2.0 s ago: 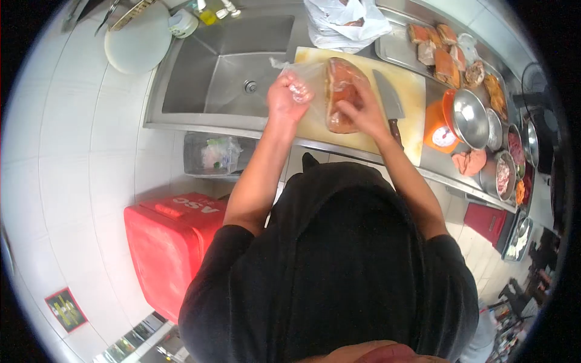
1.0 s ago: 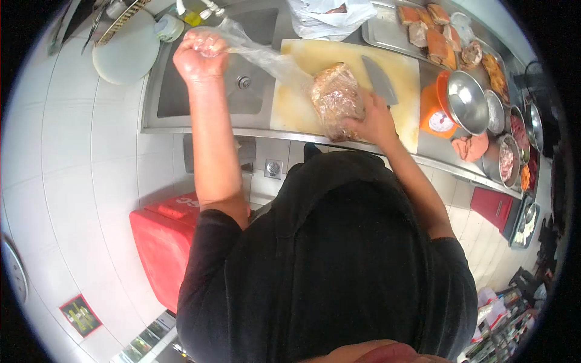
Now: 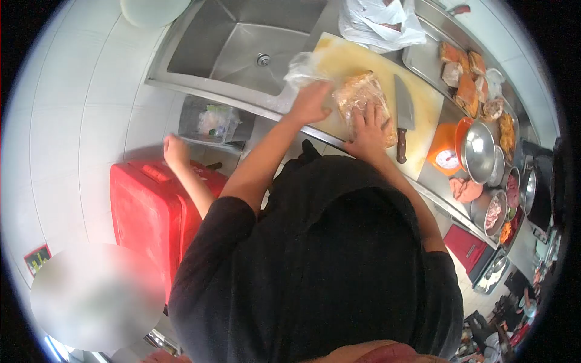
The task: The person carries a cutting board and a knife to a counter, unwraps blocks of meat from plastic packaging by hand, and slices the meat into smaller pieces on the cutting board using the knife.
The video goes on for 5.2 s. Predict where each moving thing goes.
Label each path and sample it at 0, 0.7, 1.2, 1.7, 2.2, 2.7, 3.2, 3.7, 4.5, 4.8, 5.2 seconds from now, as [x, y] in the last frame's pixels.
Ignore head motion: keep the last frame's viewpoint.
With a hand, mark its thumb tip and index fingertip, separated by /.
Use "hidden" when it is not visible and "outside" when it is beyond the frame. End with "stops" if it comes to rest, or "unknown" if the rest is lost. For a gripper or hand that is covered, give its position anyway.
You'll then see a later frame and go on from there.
block of cured meat: [364, 104] [368, 107] [390, 99] [382, 103] [379, 106] [379, 106] [374, 136] [359, 129] [393, 96] [381, 86] [362, 107]
clear plastic wrap: [306, 71] [350, 92] [352, 83] [326, 120] [322, 133] [325, 148] [318, 172] [320, 165] [324, 134] [315, 147] [297, 151]
left hand: [329, 105]/[332, 83] [344, 93]/[346, 94] [371, 86]/[376, 87] [356, 153]/[363, 150] [316, 171]/[320, 165] [328, 149]/[341, 151] [336, 169]/[340, 163] [340, 164]/[344, 153] [345, 147]/[350, 134] [332, 171]/[336, 165] [308, 179]/[311, 175]
right hand: [346, 144]/[357, 108] [360, 138]/[378, 103] [397, 117]/[403, 97] [379, 146]/[386, 121] [370, 142]/[366, 131] [345, 179]/[343, 172] [367, 181]/[361, 167] [393, 123]/[391, 108] [413, 102]/[412, 80] [400, 77]/[397, 69] [372, 101]/[371, 83]

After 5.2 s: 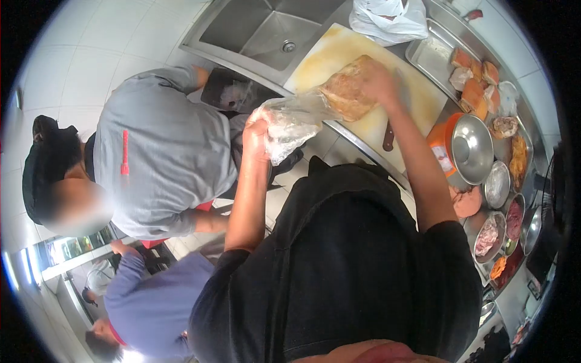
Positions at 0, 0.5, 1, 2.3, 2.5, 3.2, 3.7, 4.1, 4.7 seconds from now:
block of cured meat: [354, 89] [357, 87] [352, 48] [341, 54] [341, 54] [341, 54] [341, 54] [341, 54] [369, 74]
clear plastic wrap: [290, 123] [287, 137] [252, 142] [224, 100] [228, 93] [234, 95] stops
large knife with wooden handle: [392, 123] [392, 123] [392, 123] [392, 123] [392, 123] [392, 123] [392, 123] [399, 108] [410, 123]
left hand: [269, 122]/[270, 117] [259, 140]/[260, 136] [212, 167]/[216, 155] [194, 92]/[191, 95] [193, 82]/[188, 84] [174, 88]/[170, 88] [181, 77]/[182, 75] [289, 48]/[292, 44] [344, 93]/[343, 90]
right hand: [358, 80]/[361, 64] [341, 111]/[329, 83] [346, 55]/[348, 29] [348, 99]/[350, 98] [340, 95]/[341, 98] [167, 55]/[171, 52] [277, 65]/[283, 68] [381, 131]/[392, 126] [397, 150]/[401, 142]

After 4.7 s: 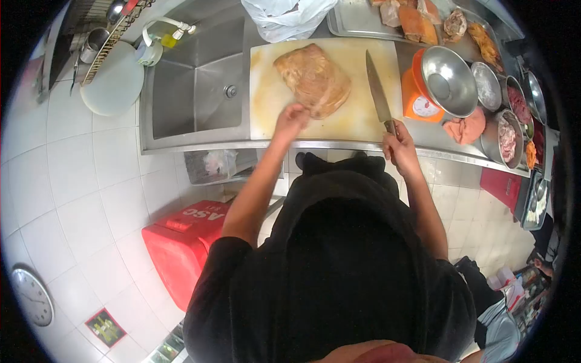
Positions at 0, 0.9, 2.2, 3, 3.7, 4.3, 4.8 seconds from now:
block of cured meat: [313, 80] [316, 93] [317, 94] [312, 96] [318, 95] [323, 94] [325, 95]
large knife with wooden handle: [379, 95] [370, 96] [327, 89] [325, 83] [334, 97] [331, 92] [329, 93]
left hand: [304, 111]/[302, 108] [295, 115]/[288, 115] [302, 94]/[291, 80] stops
right hand: [385, 135]/[384, 123] [371, 124]/[376, 107] [336, 115]/[322, 86] [321, 96]/[309, 72] [327, 110]/[314, 80] [337, 123]/[324, 92] [340, 125]/[326, 93]

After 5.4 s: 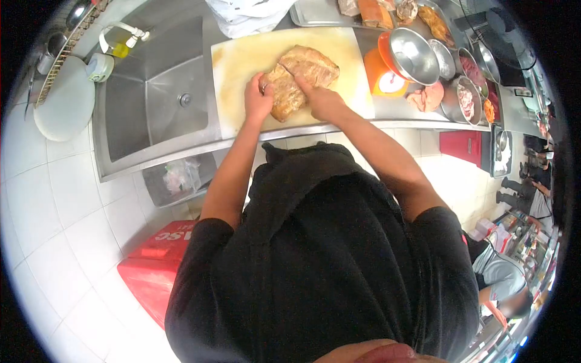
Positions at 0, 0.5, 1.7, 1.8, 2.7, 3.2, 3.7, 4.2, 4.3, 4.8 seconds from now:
large knife with wooden handle: [296, 82] [284, 67] [349, 106] [361, 99] [320, 74] [314, 74] [311, 71] [303, 66] [301, 65] [304, 73]
left hand: [271, 86]/[261, 75] [291, 106]/[271, 86] [259, 99]/[245, 84] [278, 100]/[263, 87] [291, 73]/[284, 63] [291, 74]/[284, 65] [295, 70]/[288, 63] stops
right hand: [320, 105]/[302, 78] [296, 87]/[284, 62] [374, 129]/[361, 96] [380, 123]/[370, 91] [340, 102]/[330, 64] [334, 104]/[322, 69] [333, 91]/[317, 61] [322, 78]/[308, 57] [321, 78]/[306, 56] [324, 96]/[309, 66]

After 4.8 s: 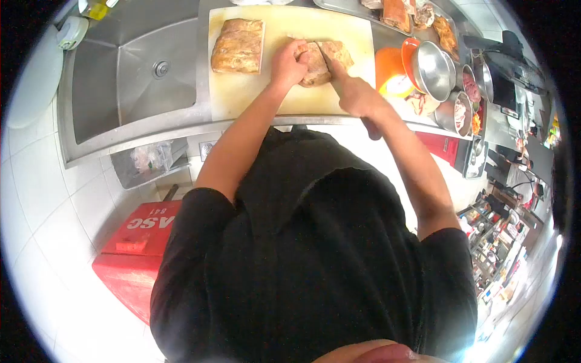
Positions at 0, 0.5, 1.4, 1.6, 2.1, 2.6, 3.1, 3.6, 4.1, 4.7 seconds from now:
block of cured meat: [320, 63] [320, 65] [321, 75] [319, 75] [326, 82] [326, 80] [339, 81] [346, 90] [391, 76] [447, 83]
large knife with wooden handle: [328, 64] [329, 63] [333, 62] [329, 55] [368, 83] [362, 96] [360, 84] [373, 103] [374, 101] [384, 106]
left hand: [307, 54]/[303, 45] [308, 56]/[302, 45] [307, 67]/[303, 57] [304, 69]/[301, 61] [310, 85]/[299, 82] [317, 79]/[298, 75] [320, 102]/[330, 82] [337, 103]/[337, 72] [387, 82]/[380, 42] [442, 86]/[455, 66]
right hand: [346, 94]/[333, 56] [339, 96]/[331, 57] [349, 80]/[332, 51] [342, 80]/[327, 51] [381, 111]/[374, 80] [372, 116]/[366, 86] [372, 110]/[370, 81] [380, 125]/[383, 97] [377, 126]/[380, 98] [383, 135]/[386, 104]

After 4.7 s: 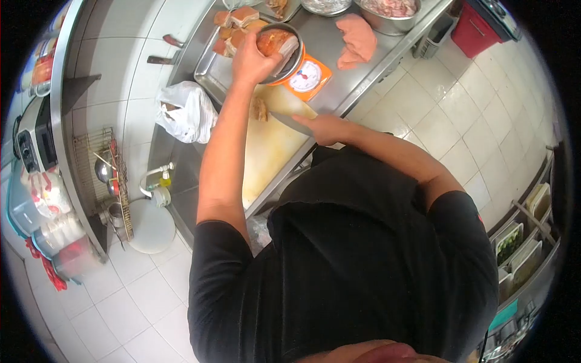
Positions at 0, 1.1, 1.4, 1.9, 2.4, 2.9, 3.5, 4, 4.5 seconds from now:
block of cured meat: [277, 45] [280, 51] [274, 51] [240, 129] [251, 155] [250, 159] [249, 153] [250, 153] [248, 158]
large knife with wooden handle: [292, 123] [290, 125] [289, 126] [289, 128] [247, 141] [239, 144] stops
left hand: [279, 55]/[257, 29] [285, 53]/[258, 32] [279, 53]/[247, 35] [246, 131]/[221, 122] [248, 161]/[231, 159] [241, 167]/[232, 167] [256, 157]/[241, 154] [257, 155]/[242, 153] [244, 162]/[232, 160]
right hand: [322, 137]/[296, 116] [319, 138]/[293, 119] [316, 139]/[292, 119] [315, 137]/[292, 120] [269, 145]/[266, 138] [264, 148]/[261, 142] [259, 149]/[256, 142] stops

